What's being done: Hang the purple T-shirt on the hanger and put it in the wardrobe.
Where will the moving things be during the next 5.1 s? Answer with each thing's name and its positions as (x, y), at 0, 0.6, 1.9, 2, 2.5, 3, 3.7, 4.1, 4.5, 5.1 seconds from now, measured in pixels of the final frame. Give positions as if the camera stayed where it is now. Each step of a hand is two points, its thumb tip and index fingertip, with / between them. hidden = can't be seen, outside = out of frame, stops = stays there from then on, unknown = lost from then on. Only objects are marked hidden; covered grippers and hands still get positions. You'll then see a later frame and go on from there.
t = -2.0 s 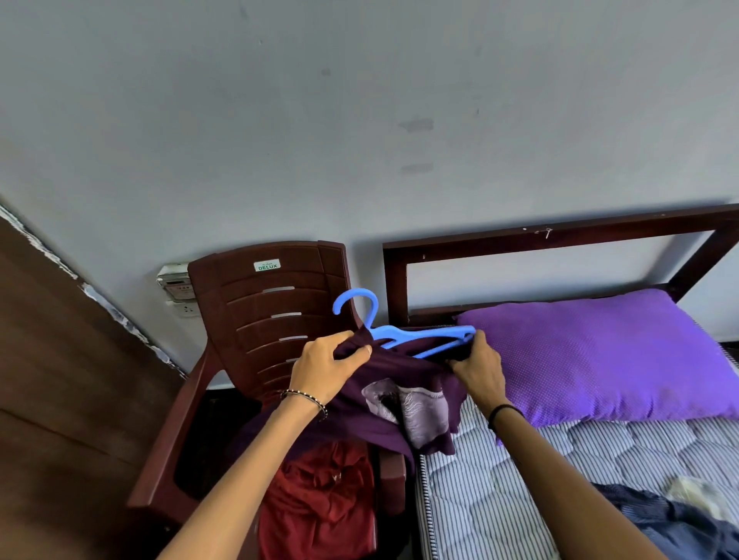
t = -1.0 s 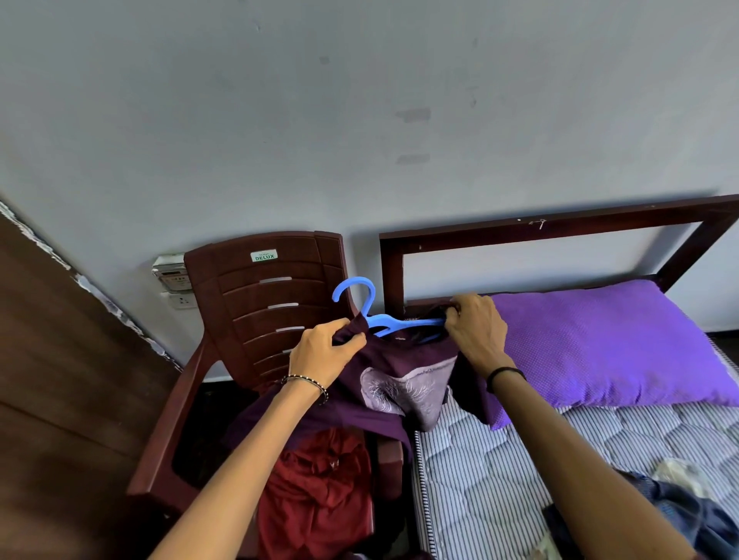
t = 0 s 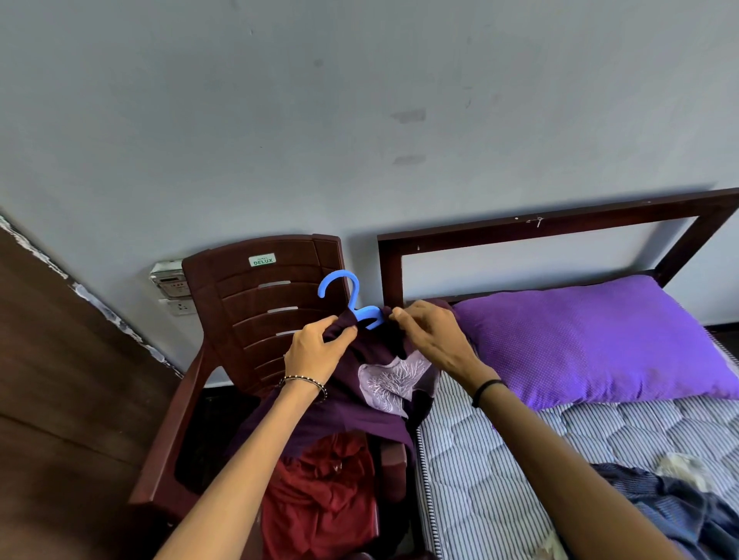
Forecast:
purple T-shirt with tree print: (360, 393) (368, 386) (416, 345) (414, 337) (393, 310) (391, 307) (371, 267) (365, 255) (365, 247) (365, 256)
blue plastic hanger: (363, 314) (373, 308) (388, 230) (383, 221) (366, 176) (374, 154) (310, 39) outside outside outside
left hand: (355, 325)/(346, 332) (362, 320)/(354, 330) (333, 238)/(331, 239) (325, 231)/(322, 236) (293, 221)/(297, 219) (306, 190)/(309, 192) (242, 81)/(247, 89) (227, 82)/(224, 77) (266, 54)/(230, 87) (262, 100)/(265, 138)
right hand: (397, 311)/(395, 327) (413, 308)/(413, 300) (428, 241)/(429, 236) (428, 232)/(428, 228) (425, 187)/(426, 185) (440, 165)/(428, 163) (399, 62)/(389, 40) (417, 39)/(410, 16) (408, 15)/outside (410, 30)/(401, 9)

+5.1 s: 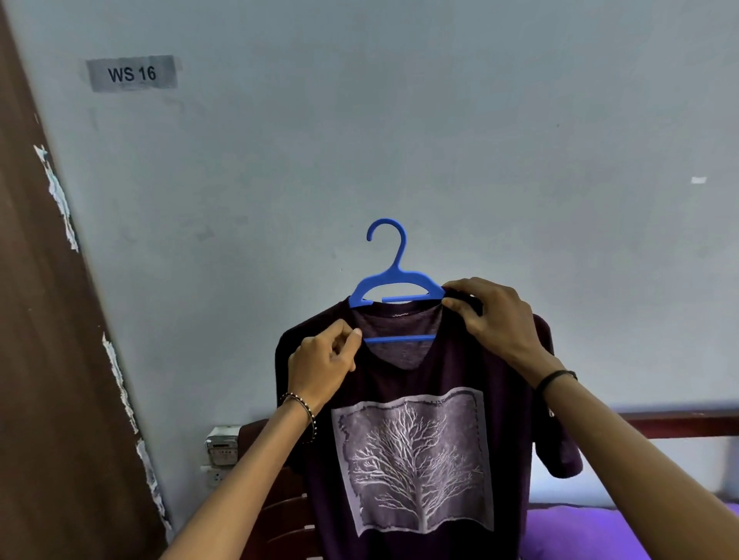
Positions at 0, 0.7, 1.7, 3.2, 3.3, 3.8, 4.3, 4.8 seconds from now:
purple T-shirt with tree print: (416, 450) (408, 426) (412, 434) (412, 430) (414, 434) (426, 437) (434, 429) (415, 398)
blue plastic hanger: (395, 277) (392, 256) (390, 259) (399, 275) (402, 280) (421, 285) (432, 265) (427, 213)
left hand: (354, 330)/(350, 352) (334, 325)/(336, 348) (329, 296)/(323, 300) (343, 291)/(345, 292) (341, 289)/(344, 293) (348, 284)/(355, 288) (363, 304)/(357, 302) (366, 298)/(366, 304)
right hand: (450, 296)/(444, 285) (443, 274)/(442, 268) (470, 269)/(458, 268) (446, 291)/(443, 286) (448, 296)/(444, 291) (464, 305)/(462, 300) (476, 283)/(475, 282) (462, 240)/(461, 244)

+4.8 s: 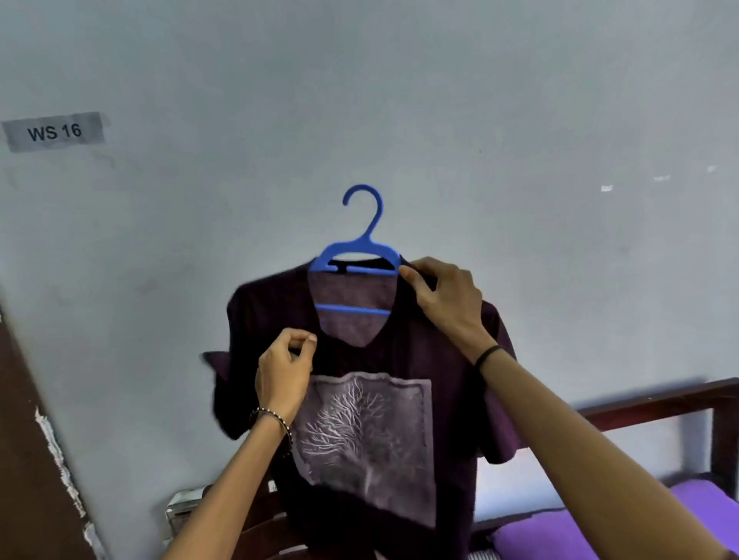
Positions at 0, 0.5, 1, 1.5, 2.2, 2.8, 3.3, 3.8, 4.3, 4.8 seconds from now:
purple T-shirt with tree print: (369, 433) (362, 430) (319, 466) outside outside hidden hidden hidden hidden hidden
blue plastic hanger: (361, 247) (330, 270) (260, 296) (26, 436) hidden hidden hidden hidden hidden hidden
left hand: (314, 336)/(314, 342) (301, 336)/(318, 355) (229, 361)/(247, 386) (54, 501)/(93, 541) unknown
right hand: (396, 270)/(398, 273) (381, 285)/(383, 285) (314, 310)/(318, 308) (173, 406)/(170, 390) outside unknown

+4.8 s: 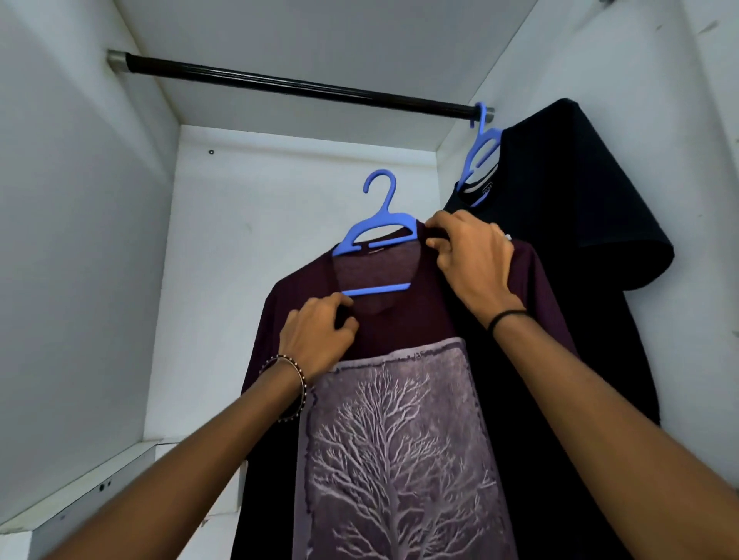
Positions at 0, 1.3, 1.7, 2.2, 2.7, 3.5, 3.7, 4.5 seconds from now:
purple T-shirt with tree print: (404, 433) (468, 294) (473, 303) (495, 306) (519, 370) stops
blue plastic hanger: (381, 219) (452, 133) (465, 147) (469, 146) (469, 138) stops
left hand: (355, 313)/(352, 294) (402, 247)/(403, 243) (413, 256)/(414, 253) (422, 262)/(424, 258) (445, 259)/(451, 258) (490, 268)/(502, 268) (498, 268)/(509, 267) (580, 275)/(542, 253)
right hand: (440, 232)/(434, 218) (496, 134)/(485, 127) (508, 142)/(498, 136) (496, 172)/(492, 161) (496, 206)/(491, 195) (621, 196)/(623, 166) (624, 213)/(622, 203) (634, 190)/(634, 201)

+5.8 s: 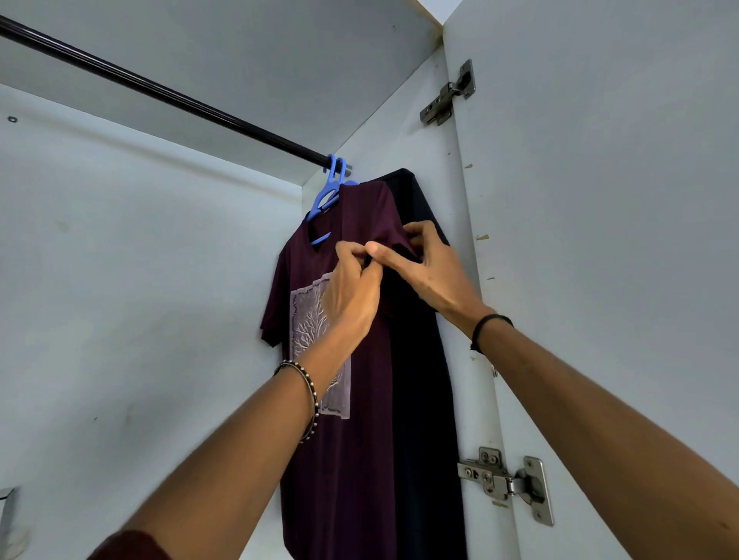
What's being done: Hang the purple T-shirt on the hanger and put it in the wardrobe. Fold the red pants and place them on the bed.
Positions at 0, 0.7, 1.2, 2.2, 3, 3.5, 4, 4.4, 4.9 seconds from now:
left hand: (380, 249)/(370, 255) (425, 291)/(426, 287) (386, 354)/(395, 327) outside unknown
right hand: (381, 236)/(400, 241) (414, 235)/(423, 258) (386, 318)/(403, 354) outside unknown

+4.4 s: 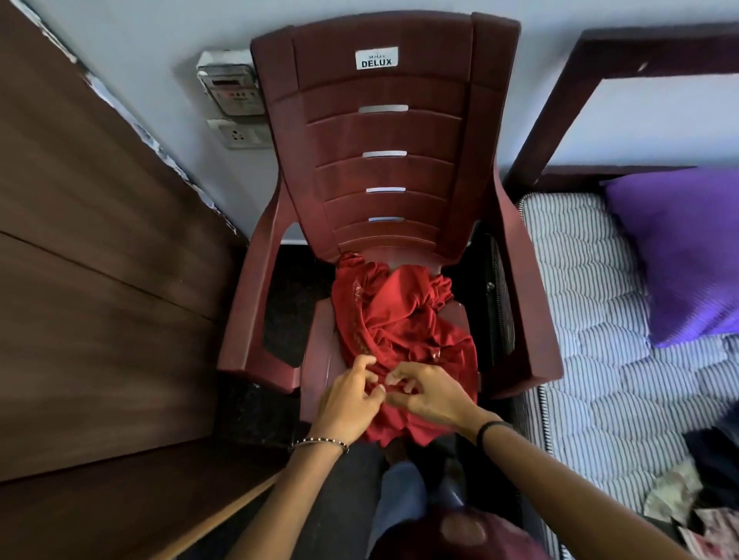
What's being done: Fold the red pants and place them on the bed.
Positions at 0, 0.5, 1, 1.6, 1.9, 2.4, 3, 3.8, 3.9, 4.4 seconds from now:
red pants: (402, 335) (405, 336) (402, 334) (443, 340) (454, 331) (436, 329) (454, 321) (468, 336) (473, 333) (461, 335)
left hand: (384, 386)/(378, 358) (353, 364)/(354, 350) (346, 346)/(358, 333) (427, 286)/(438, 258) (414, 277)/(403, 260) (371, 183)/(353, 226) (389, 252)/(376, 243) (452, 140)/(462, 211) (505, 174)/(478, 201) (419, 162)/(446, 172)
right hand: (381, 396)/(383, 383) (376, 380)/(366, 354) (390, 337)/(386, 325) (467, 262)/(440, 259) (503, 203)/(469, 177) (437, 223)/(425, 195) (463, 135)/(465, 101) (497, 142)/(482, 150) (498, 123)/(499, 161) (485, 143)/(496, 207)

